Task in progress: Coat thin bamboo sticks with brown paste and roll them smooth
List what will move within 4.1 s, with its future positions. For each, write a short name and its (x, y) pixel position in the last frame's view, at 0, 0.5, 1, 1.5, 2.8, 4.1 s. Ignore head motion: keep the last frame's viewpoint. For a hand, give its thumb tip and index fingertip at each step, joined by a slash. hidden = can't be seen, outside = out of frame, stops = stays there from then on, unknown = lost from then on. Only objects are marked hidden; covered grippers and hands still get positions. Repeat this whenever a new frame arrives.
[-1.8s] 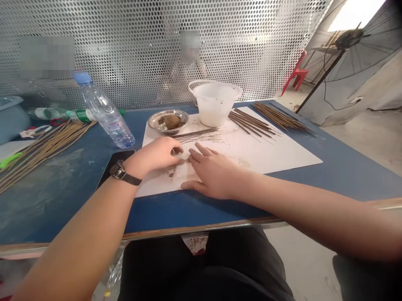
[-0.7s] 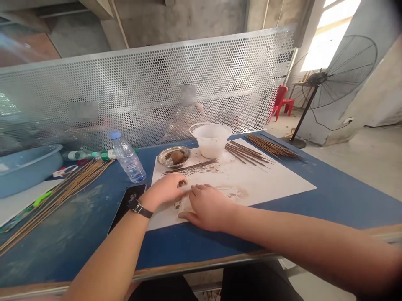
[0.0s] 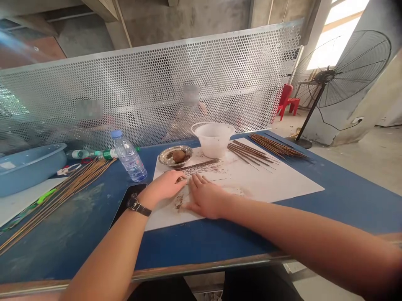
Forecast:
left hand: (187, 181)/(188, 183) (185, 179)/(185, 184) (205, 168)/(200, 175) (195, 163)/(186, 176) (191, 167)/(185, 177) (190, 171)/(188, 174)
right hand: (180, 212)/(189, 181) (182, 220)/(190, 188) (188, 220)/(190, 192) (179, 230)/(190, 191) (182, 213)/(194, 185) (178, 213)/(191, 184)

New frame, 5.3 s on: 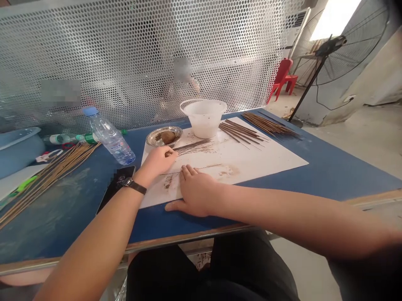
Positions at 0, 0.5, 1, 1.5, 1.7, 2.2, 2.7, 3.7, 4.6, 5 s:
thin bamboo stick coated with brown paste: (192, 169) (194, 169) (195, 169) (195, 169) (196, 169) (196, 169) (182, 164) (190, 170) (191, 164) (189, 173)
left hand: (178, 153)/(176, 159) (178, 153)/(174, 159) (178, 157)/(176, 160) (177, 157)/(175, 161) (177, 158)/(175, 161) (177, 159)/(176, 161) (196, 169)/(196, 157) (223, 193)/(200, 170) (214, 174)/(194, 157) (225, 194)/(198, 171)
right hand: (163, 203)/(179, 170) (164, 194)/(180, 166) (167, 183)/(179, 159) (169, 183)/(177, 160) (167, 202)/(180, 171) (162, 203)/(178, 168) (184, 145)/(197, 149) (206, 143)/(199, 138) (210, 145)/(201, 140) (210, 146)/(199, 142)

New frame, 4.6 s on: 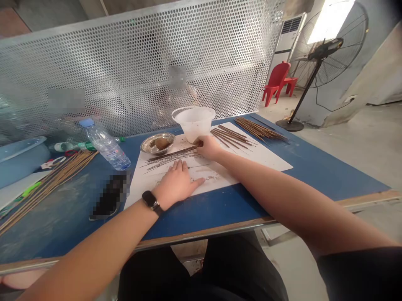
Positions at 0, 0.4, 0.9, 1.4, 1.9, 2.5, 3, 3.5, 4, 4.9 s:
thin bamboo stick coated with brown paste: (182, 169) (178, 177) (180, 173) (182, 170) (179, 177) stops
left hand: (203, 178)/(186, 162) (210, 198)/(188, 176) (202, 174)/(186, 160) (203, 182)/(184, 161) (205, 201)/(185, 174) (207, 199)/(188, 176) (207, 193)/(188, 170) (204, 179)/(189, 159) (208, 181)/(188, 164) (207, 186)/(189, 166)
right hand: (201, 150)/(193, 146) (201, 151)/(191, 147) (198, 151)/(190, 146) (190, 150)/(190, 152) (186, 148)/(191, 154) (185, 155)/(190, 155) (188, 151)/(191, 155) (191, 151)/(192, 153) (194, 151)/(194, 152) (187, 149)/(194, 154)

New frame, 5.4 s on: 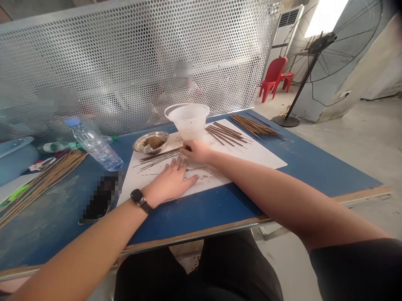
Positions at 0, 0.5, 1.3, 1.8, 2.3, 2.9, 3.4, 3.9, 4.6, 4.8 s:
thin bamboo stick coated with brown paste: (174, 179) (173, 183) (173, 179) (176, 177) (173, 187) (174, 189) (173, 183) (173, 178) stops
left hand: (197, 176)/(185, 160) (199, 206)/(182, 179) (195, 191)/(181, 171) (181, 181)/(178, 167) (184, 216)/(178, 186) (186, 221)/(177, 188) (182, 202)/(171, 178) (186, 204)/(176, 174) (174, 194)/(170, 175) (176, 192)/(170, 174)
right hand: (182, 150)/(187, 153) (183, 155)/(186, 156) (188, 151)/(189, 153) (196, 171)/(197, 171) (175, 209)/(173, 184) (174, 213)/(177, 186) (173, 195)/(179, 172) (171, 194)/(174, 174) (167, 193)/(177, 174) (169, 192)/(178, 174)

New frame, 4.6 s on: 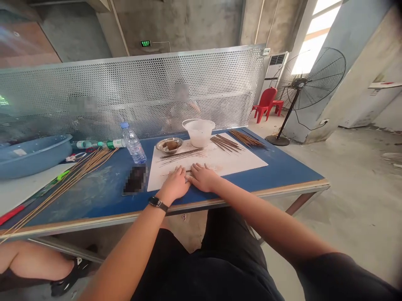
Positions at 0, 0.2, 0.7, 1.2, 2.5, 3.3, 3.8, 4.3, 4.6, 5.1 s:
left hand: (188, 180)/(184, 168) (189, 179)/(184, 168) (194, 182)/(190, 167) (197, 195)/(189, 177) (194, 181)/(186, 166) (190, 176)/(186, 167) (188, 175)/(185, 167) (193, 187)/(188, 173) (191, 177)/(188, 166) (194, 184)/(186, 171)
right hand: (185, 177)/(190, 167) (186, 177)/(190, 167) (182, 180)/(187, 168) (189, 194)/(190, 176) (184, 176)/(186, 168) (187, 178)/(188, 167) (184, 175)/(187, 169) (188, 188)/(192, 172) (184, 176)/(190, 164) (187, 183)/(194, 169)

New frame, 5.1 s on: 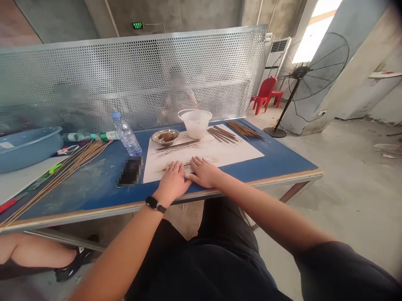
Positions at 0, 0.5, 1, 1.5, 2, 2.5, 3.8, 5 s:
left hand: (190, 176)/(183, 163) (193, 185)/(182, 169) (191, 175)/(180, 162) (190, 173)/(178, 160) (189, 188)/(179, 171) (155, 173)/(157, 169) (175, 179)/(175, 167) (183, 178)/(176, 165)
right hand: (183, 175)/(190, 161) (190, 180)/(195, 164) (191, 171)/(194, 159) (190, 168)/(195, 158) (197, 180)/(199, 164) (167, 185)/(174, 166) (171, 179)/(180, 161) (176, 178)/(182, 163)

